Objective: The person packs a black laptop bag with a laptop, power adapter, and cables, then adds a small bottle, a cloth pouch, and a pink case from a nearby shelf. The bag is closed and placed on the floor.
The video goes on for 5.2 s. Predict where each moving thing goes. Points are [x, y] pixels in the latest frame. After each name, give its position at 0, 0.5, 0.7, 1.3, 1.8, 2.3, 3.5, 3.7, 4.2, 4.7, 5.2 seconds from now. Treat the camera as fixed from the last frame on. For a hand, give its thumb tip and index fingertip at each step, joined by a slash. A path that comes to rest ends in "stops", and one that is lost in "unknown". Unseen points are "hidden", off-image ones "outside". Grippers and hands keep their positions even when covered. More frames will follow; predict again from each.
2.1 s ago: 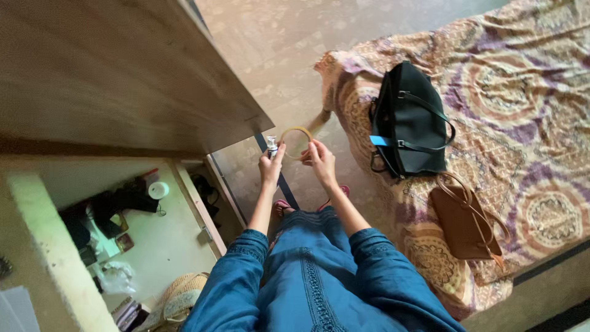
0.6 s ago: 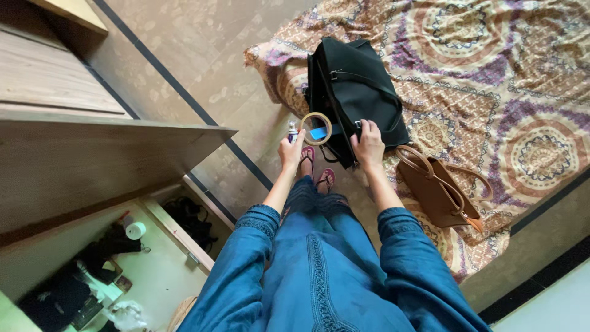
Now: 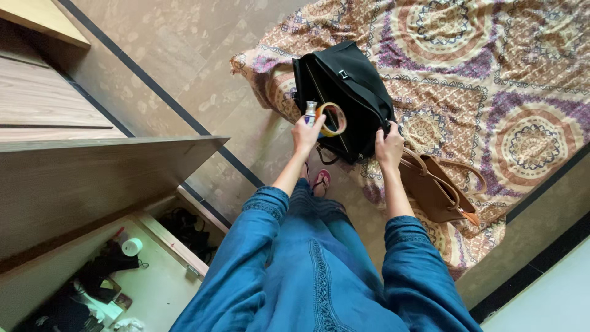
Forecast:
black tote bag: [343, 100] [342, 96] [344, 96] [353, 91] [359, 87] [361, 86] [356, 90] [355, 91] [353, 90] [352, 91] [348, 91]
roll of tape: [331, 119] [358, 125] [361, 128] [376, 117] stops
small bottle with silver cap: [310, 113] [346, 114] [347, 118] [368, 111] hidden hidden hidden hidden hidden hidden hidden
left hand: [323, 117]/[313, 122] [355, 122]/[342, 125] [357, 125]/[345, 129] [374, 118]/[365, 116] [388, 114]/[376, 103] [392, 112]/[385, 106] [386, 132]/[394, 131] [384, 143]/[386, 140] [377, 131]/[388, 125] [386, 136]/[386, 123] [378, 126]/[375, 117]
right hand: [381, 128]/[389, 120] [380, 128]/[387, 120] [380, 127]/[388, 120] [403, 121]/[412, 110] [414, 115]/[421, 105] [416, 112]/[425, 100] [411, 118]/[419, 105] [411, 119]/[417, 106] [407, 120]/[414, 107] [405, 120]/[413, 106] [401, 121]/[407, 107]

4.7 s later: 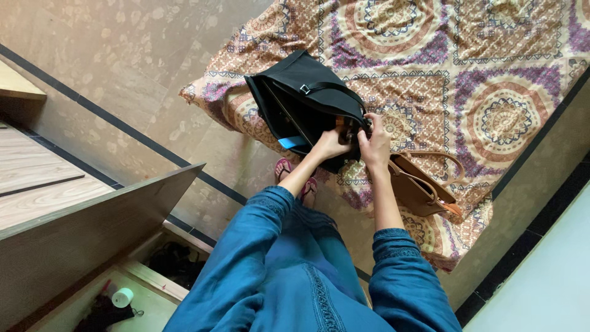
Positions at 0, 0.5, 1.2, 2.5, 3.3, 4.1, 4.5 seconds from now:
left hand: [351, 145]/[350, 131] [342, 135]/[338, 125] [320, 158]/[317, 159] [241, 222]/[240, 217] [187, 290]/[187, 286] [149, 321]/[154, 317] [143, 322]/[143, 318]
right hand: [363, 130]/[367, 114] [359, 132]/[362, 117] [339, 141]/[346, 125] [239, 205]/[227, 191] [179, 279]/[163, 271] [142, 316]/[122, 316] [141, 311]/[123, 313]

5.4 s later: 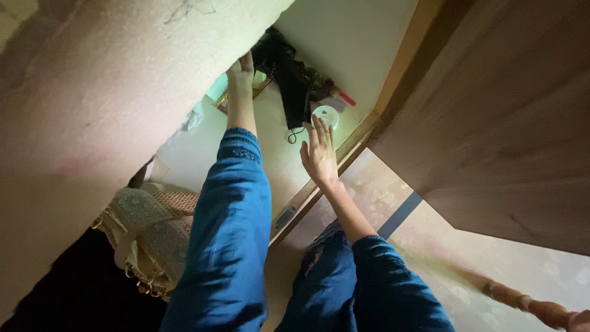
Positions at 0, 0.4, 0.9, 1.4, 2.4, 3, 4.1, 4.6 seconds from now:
navy baseball cap: hidden hidden hidden hidden [366, 136] [499, 234] outside outside
left hand: [231, 35]/[235, 32] [212, 29]/[218, 24] [210, 46]/[220, 39] [232, 107]/[242, 96] [308, 197]/[309, 182] [378, 268]/[373, 247] outside outside
right hand: [305, 144]/[307, 123] [303, 145]/[305, 124] [304, 152]/[307, 131] [312, 156]/[319, 137] [385, 183]/[488, 144] outside outside unknown

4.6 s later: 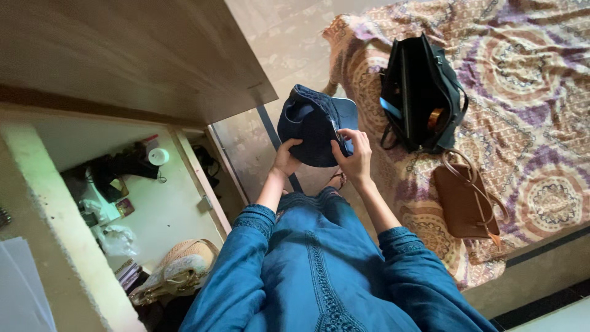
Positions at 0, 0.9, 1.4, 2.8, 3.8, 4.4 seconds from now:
navy baseball cap: [316, 126] [355, 130] [379, 133] [402, 107] [428, 90] [413, 77]
left hand: [299, 141]/[308, 136] [340, 128]/[350, 131] [362, 125]/[373, 133] [397, 97]/[385, 102] [429, 89]/[416, 82] [391, 65]/[383, 56]
right hand: [333, 141]/[341, 132] [370, 145]/[402, 99] [388, 146]/[424, 107] [441, 104]/[445, 87] [433, 88]/[455, 80] [411, 95]/[425, 86]

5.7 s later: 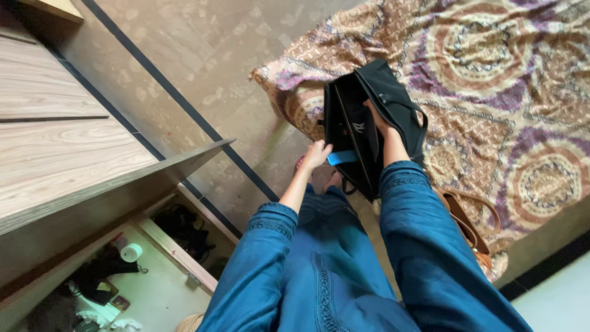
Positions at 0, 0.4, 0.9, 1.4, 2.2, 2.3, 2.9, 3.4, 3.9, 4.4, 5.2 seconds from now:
woven straw handbag: [190, 325] [190, 325] [190, 325] [190, 325] [190, 325] [190, 325] [190, 325] [190, 325] [190, 325] [190, 325] outside
left hand: [333, 143]/[325, 146] [328, 141]/[318, 135] [372, 143]/[361, 111] [367, 148]/[357, 111] [377, 140]/[372, 112] [378, 138]/[371, 111] [356, 170]/[358, 157] [296, 194]/[295, 189] [236, 248]/[237, 239] outside outside
right hand: [367, 99]/[363, 103] [366, 99]/[367, 99] [378, 134]/[396, 117] [409, 137]/[411, 126] [402, 138]/[404, 125] [397, 138]/[399, 125] [370, 145]/[379, 130] [307, 175]/[305, 164] [245, 241]/[236, 234] [211, 317]/[201, 313] outside

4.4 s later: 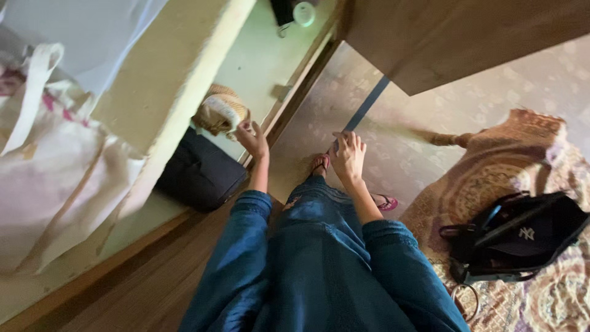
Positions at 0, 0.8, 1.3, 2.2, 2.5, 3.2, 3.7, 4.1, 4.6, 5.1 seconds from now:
woven straw handbag: [219, 112] [233, 118] [248, 116] [249, 115] [247, 118] [245, 114] [250, 115] [251, 111] [261, 96] [265, 95]
left hand: [254, 122]/[249, 122] [222, 102]/[213, 98] [245, 122]/[231, 118] [240, 138]/[238, 134] [224, 156]/[225, 150] [228, 160]/[226, 160] [226, 125]/[212, 113] [226, 110]/[215, 97] [230, 109]/[222, 96] [230, 108]/[225, 95]
right hand: [333, 144]/[335, 134] [278, 139]/[278, 127] [276, 141]/[272, 129] [254, 142]/[259, 111] [261, 143]/[262, 134] [266, 172]/[263, 165] [258, 128]/[267, 118] [262, 116]/[262, 113] [280, 93]/[282, 88] [270, 102]/[284, 90]

